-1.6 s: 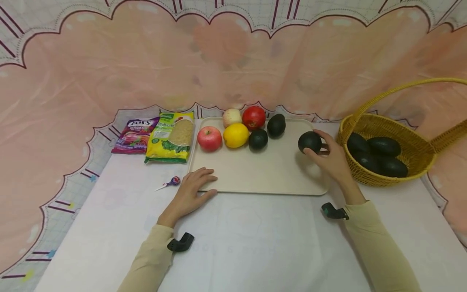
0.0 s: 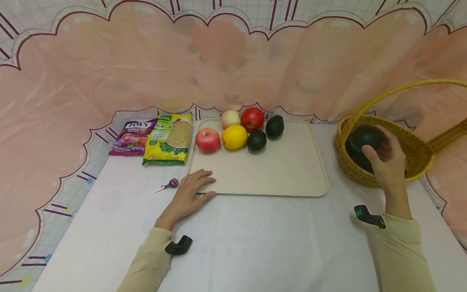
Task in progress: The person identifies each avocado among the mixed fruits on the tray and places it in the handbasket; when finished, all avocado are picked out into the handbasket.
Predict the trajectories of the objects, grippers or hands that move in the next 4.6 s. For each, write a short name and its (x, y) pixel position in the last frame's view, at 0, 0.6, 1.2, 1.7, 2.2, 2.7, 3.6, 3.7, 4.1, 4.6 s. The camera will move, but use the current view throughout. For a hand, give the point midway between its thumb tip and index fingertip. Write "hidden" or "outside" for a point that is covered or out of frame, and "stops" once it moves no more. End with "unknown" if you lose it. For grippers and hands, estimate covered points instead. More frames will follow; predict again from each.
dark green avocado: (366, 139) (377, 130) (380, 123) (376, 120) (371, 130) (367, 131) stops
right hand: (365, 138) (375, 128) (378, 117) (374, 116) (368, 128) (367, 129) (370, 119) (367, 118) (355, 123) (339, 132)

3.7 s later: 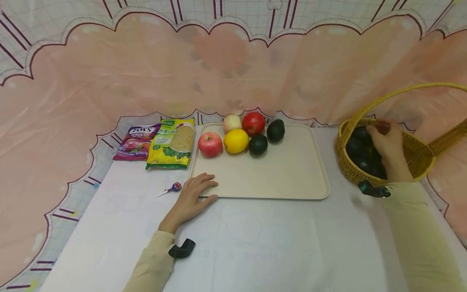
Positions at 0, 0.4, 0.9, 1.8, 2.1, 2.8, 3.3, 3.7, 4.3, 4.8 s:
dark green avocado: (258, 145) (258, 145) (258, 145) (258, 145) (258, 145) (258, 145) (258, 145) (258, 144) (264, 146) (272, 148)
right hand: (367, 121) (354, 126) (340, 135) (297, 143) (288, 146) (265, 146) (257, 143) (255, 143) (261, 143) (269, 145)

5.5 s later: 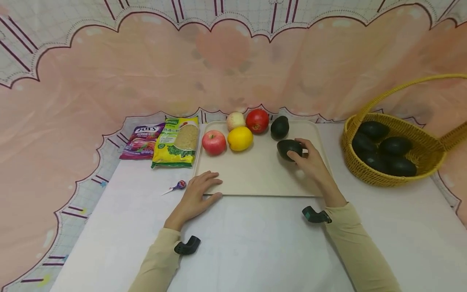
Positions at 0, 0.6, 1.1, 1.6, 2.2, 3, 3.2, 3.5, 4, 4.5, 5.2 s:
dark green avocado: (290, 150) (303, 146) (312, 145) (325, 142) (340, 141) (365, 142) (375, 144) (382, 145) (381, 145) (388, 144) (389, 147)
right hand: (287, 145) (301, 141) (311, 140) (324, 138) (341, 136) (369, 141) (378, 144) (382, 144) (379, 143) (385, 139) (387, 143)

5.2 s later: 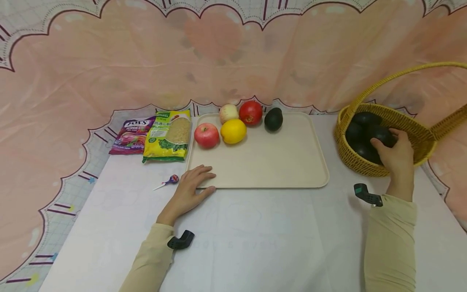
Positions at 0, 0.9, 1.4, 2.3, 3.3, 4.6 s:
right hand: (379, 133) (376, 135) (375, 134) (372, 128) (344, 120) (286, 118)

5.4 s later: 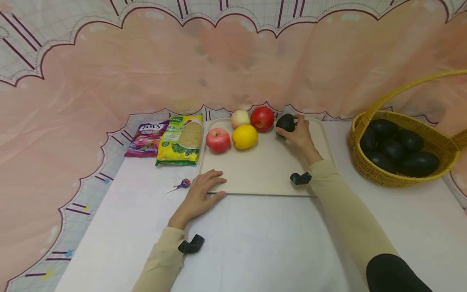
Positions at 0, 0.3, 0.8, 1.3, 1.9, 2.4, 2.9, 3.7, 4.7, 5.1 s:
dark green avocado: (285, 124) (285, 123) (288, 124) (291, 127) (299, 128) (311, 131) (318, 139) (338, 148) (375, 149) (386, 153)
right hand: (281, 122) (280, 122) (284, 122) (284, 123) (291, 127) (302, 129) (311, 138) (333, 149) (373, 148) (382, 149)

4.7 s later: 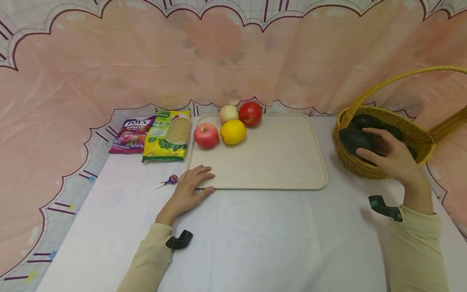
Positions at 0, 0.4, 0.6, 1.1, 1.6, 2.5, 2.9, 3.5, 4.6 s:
dark green avocado: (358, 143) (368, 146) (372, 144) (386, 147) (392, 152) (390, 153) (389, 153) (384, 156) (384, 156)
right hand: (356, 141) (364, 142) (369, 141) (381, 140) (384, 150) (381, 151) (380, 152) (374, 155) (373, 154)

